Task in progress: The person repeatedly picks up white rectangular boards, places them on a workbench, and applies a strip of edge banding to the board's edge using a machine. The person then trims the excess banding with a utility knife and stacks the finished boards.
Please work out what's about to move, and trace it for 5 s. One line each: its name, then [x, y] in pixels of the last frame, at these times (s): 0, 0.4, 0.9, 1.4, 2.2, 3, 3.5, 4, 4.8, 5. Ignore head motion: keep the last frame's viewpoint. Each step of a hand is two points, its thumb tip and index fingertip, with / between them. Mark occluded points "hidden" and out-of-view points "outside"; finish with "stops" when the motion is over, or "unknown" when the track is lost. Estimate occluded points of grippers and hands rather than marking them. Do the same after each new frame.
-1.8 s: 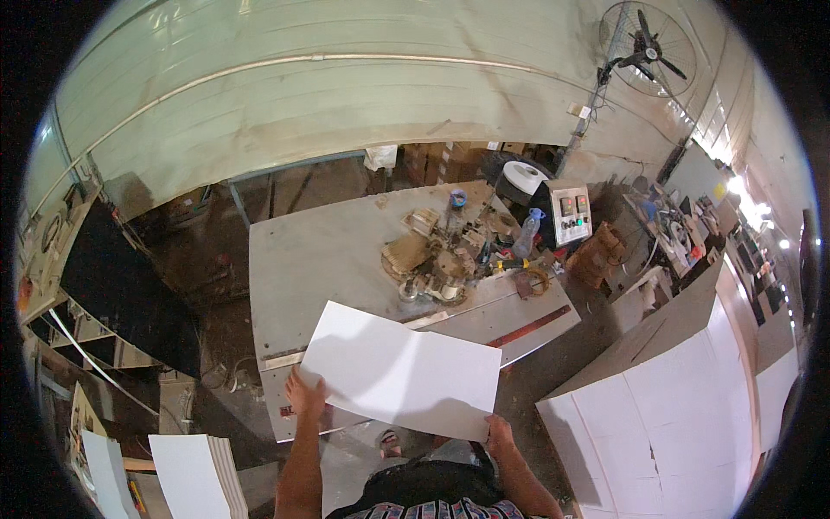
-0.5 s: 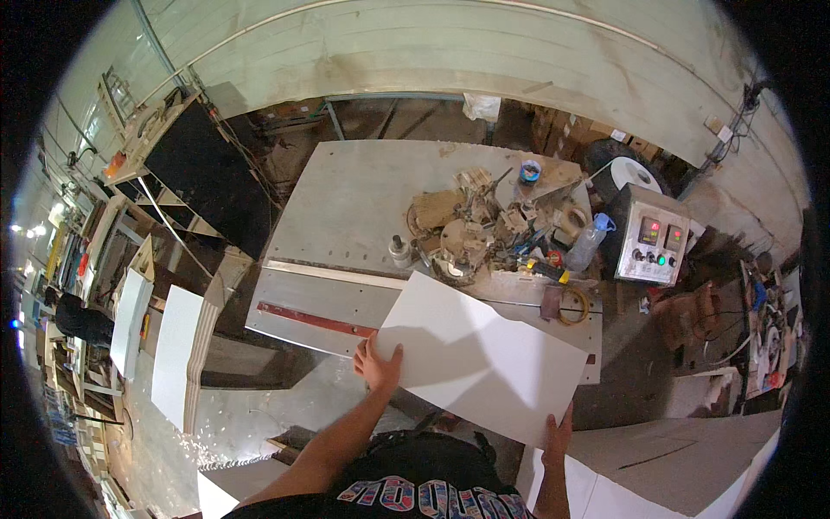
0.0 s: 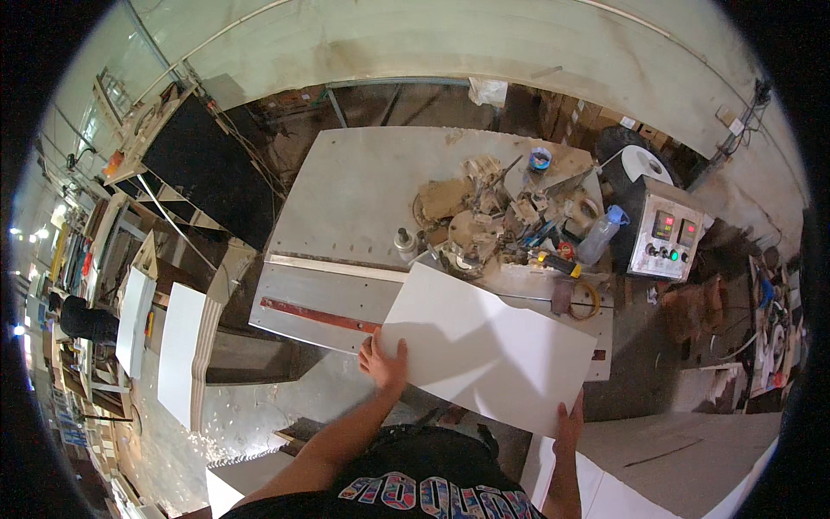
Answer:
white notched board: [485, 348] [457, 337] [425, 322] [391, 310] [351, 288] [326, 281] [308, 272] [339, 268] [403, 301] [382, 302]
left hand: [404, 345]/[376, 330] [379, 329]/[353, 321] [348, 313]/[326, 305] [379, 333]/[362, 316] [337, 304]/[323, 294] [272, 277]/[253, 272] [254, 294]/[243, 299] [262, 280]/[261, 287] [287, 253]/[288, 252] [282, 253]/[283, 251]
right hand: [560, 405]/[579, 388] [537, 396]/[560, 380] [510, 396]/[536, 383] [473, 384]/[512, 376] [406, 391]/[428, 345] [359, 368]/[385, 321] [360, 315]/[373, 282] [470, 282]/[461, 274] [541, 333]/[534, 324] [453, 358]/[449, 363]

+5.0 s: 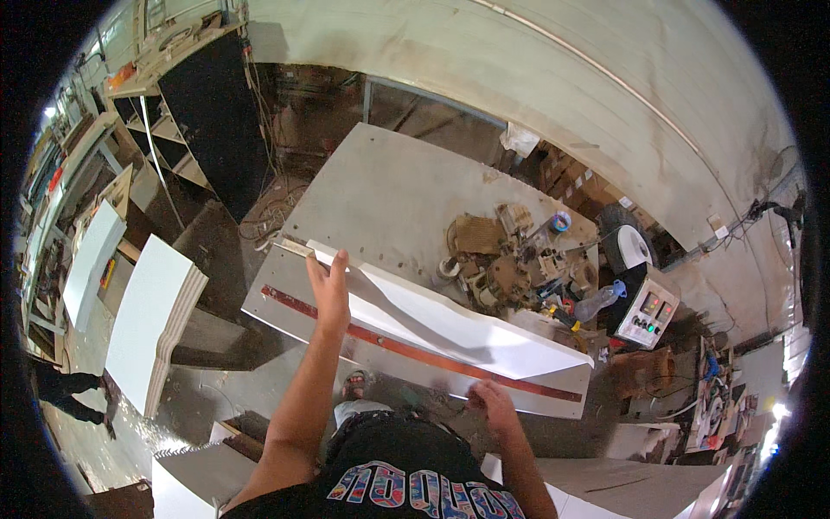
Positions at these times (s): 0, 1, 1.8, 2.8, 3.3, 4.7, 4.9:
white notched board: [438, 327] [398, 312] [391, 313] [412, 311] [408, 309] [448, 329] [458, 329]
left hand: [340, 250]/[330, 245] [362, 262]/[338, 262] [360, 265]/[339, 264] [364, 256]/[335, 255] [362, 255]/[332, 256] [330, 268]/[304, 262] [332, 263]/[315, 249]
right hand: [479, 386]/[473, 390] [483, 325]/[484, 316] [448, 316]/[460, 314] [469, 310]/[476, 327] [463, 309]/[467, 324] [421, 301]/[455, 259] [420, 299]/[454, 256]

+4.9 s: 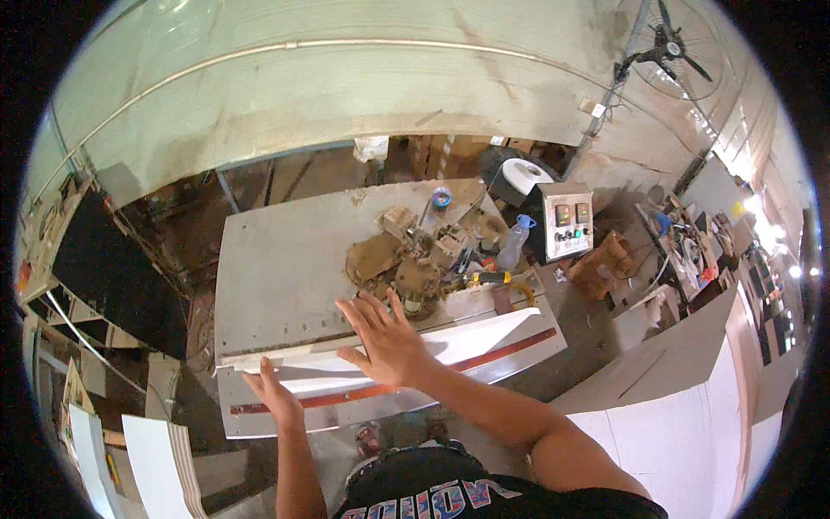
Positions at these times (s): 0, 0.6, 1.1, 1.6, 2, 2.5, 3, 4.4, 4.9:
white notched board: [393, 353] [393, 357] [372, 319] [425, 322] [416, 373] [384, 509] outside outside outside
left hand: [262, 361]/[246, 356] [303, 390]/[293, 381] [264, 378]/[250, 357] [346, 410]/[320, 392] [402, 457]/[372, 472] outside outside outside outside
right hand: [340, 351]/[345, 300] [519, 335]/[511, 331] [533, 293]/[525, 315] [560, 269]/[551, 281] [523, 264]/[499, 260] [408, 448]/[371, 439] outside outside outside

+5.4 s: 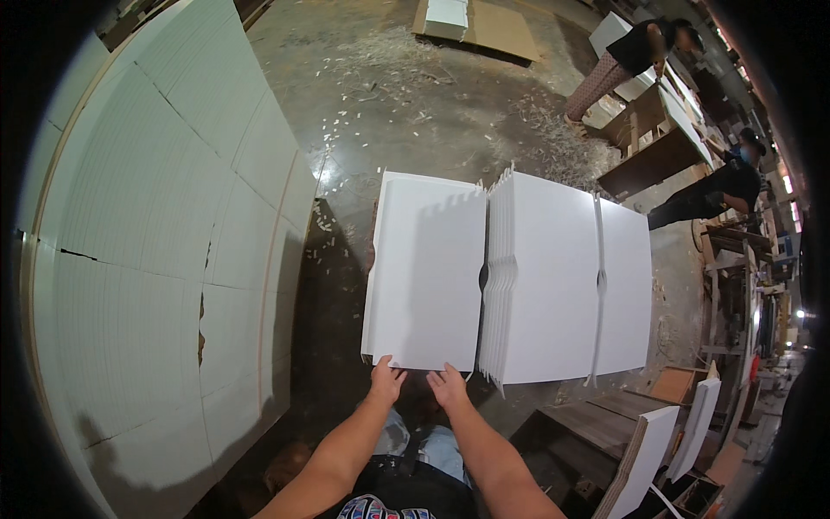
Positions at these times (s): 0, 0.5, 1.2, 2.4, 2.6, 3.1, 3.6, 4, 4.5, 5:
white notched board: [645, 463] [645, 463] [645, 463] [635, 467] [628, 464] [631, 461] [615, 470] outside outside outside
left hand: [388, 355]/[393, 355] [385, 345]/[395, 348] [459, 412]/[457, 416] [651, 440]/[660, 432] [660, 427]/[672, 416] [649, 424]/[662, 411] [627, 439]/[622, 428] [585, 500]/[582, 490] outside outside
right hand: [446, 362]/[443, 364] [448, 354]/[444, 357] [443, 407]/[444, 393] [573, 492]/[570, 486] [596, 481]/[591, 477] [610, 464]/[599, 465] [576, 493]/[573, 490] outside outside outside

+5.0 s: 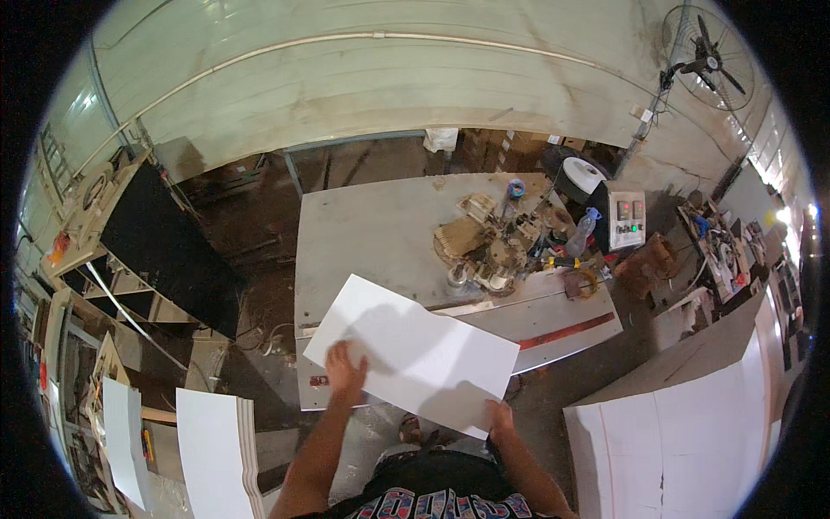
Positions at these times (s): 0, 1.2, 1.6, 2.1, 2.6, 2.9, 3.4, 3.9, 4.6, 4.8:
white notched board: [412, 356] [520, 360] [561, 343] [555, 339] [522, 336] [499, 334] [467, 334] [447, 327] [401, 326] [389, 326]
left hand: [365, 361]/[348, 345] [434, 384]/[408, 378] [484, 367]/[458, 361] [475, 370]/[451, 366] [439, 365]/[419, 365] [416, 362]/[397, 360] [407, 361]/[388, 354] [458, 361]/[446, 358] [403, 358]/[383, 354] [359, 357]/[328, 351]
right hand: [487, 400]/[483, 400] [575, 378]/[577, 370] [606, 364]/[613, 349] [602, 360]/[608, 347] [581, 364]/[589, 345] [568, 369]/[578, 352] [540, 374]/[553, 359] [507, 400]/[517, 360] [471, 407]/[476, 358] [464, 407]/[465, 358]

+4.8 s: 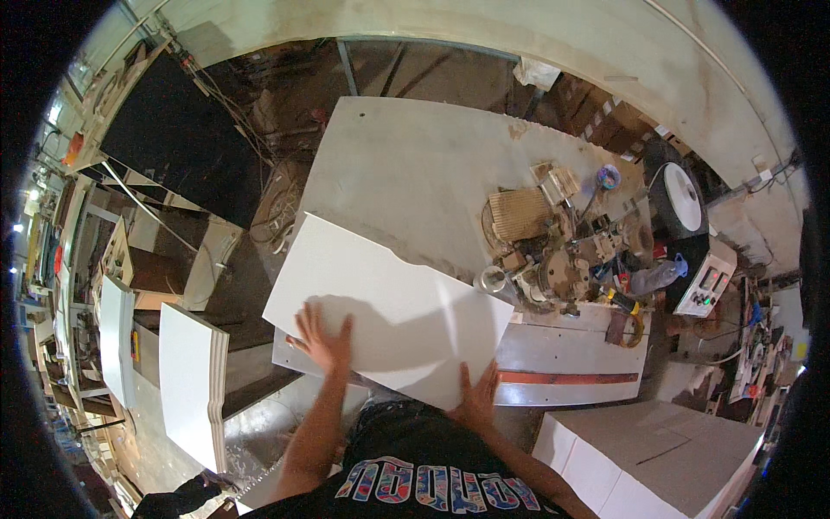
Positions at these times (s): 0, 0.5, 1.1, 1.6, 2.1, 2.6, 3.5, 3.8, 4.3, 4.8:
white notched board: [386, 311] [363, 311] [350, 301] [352, 307] [352, 306] [330, 292] [437, 325] [444, 338] [411, 338] [404, 341]
left hand: [349, 320]/[316, 305] [270, 287]/[253, 295] [251, 309]/[243, 328] [249, 315]/[242, 336] [248, 316]/[242, 336] [225, 330]/[243, 332] [300, 298]/[302, 288] [295, 297]/[297, 284] [307, 304]/[321, 295] [303, 310]/[326, 311]
right hand: [442, 409]/[465, 363] [418, 400]/[440, 354] [561, 253]/[564, 243] [587, 246]/[599, 251] [592, 241]/[601, 242] [471, 345]/[494, 318] [488, 454]/[479, 422] [497, 391]/[494, 364] [467, 385]/[475, 377] [458, 362]/[474, 366]

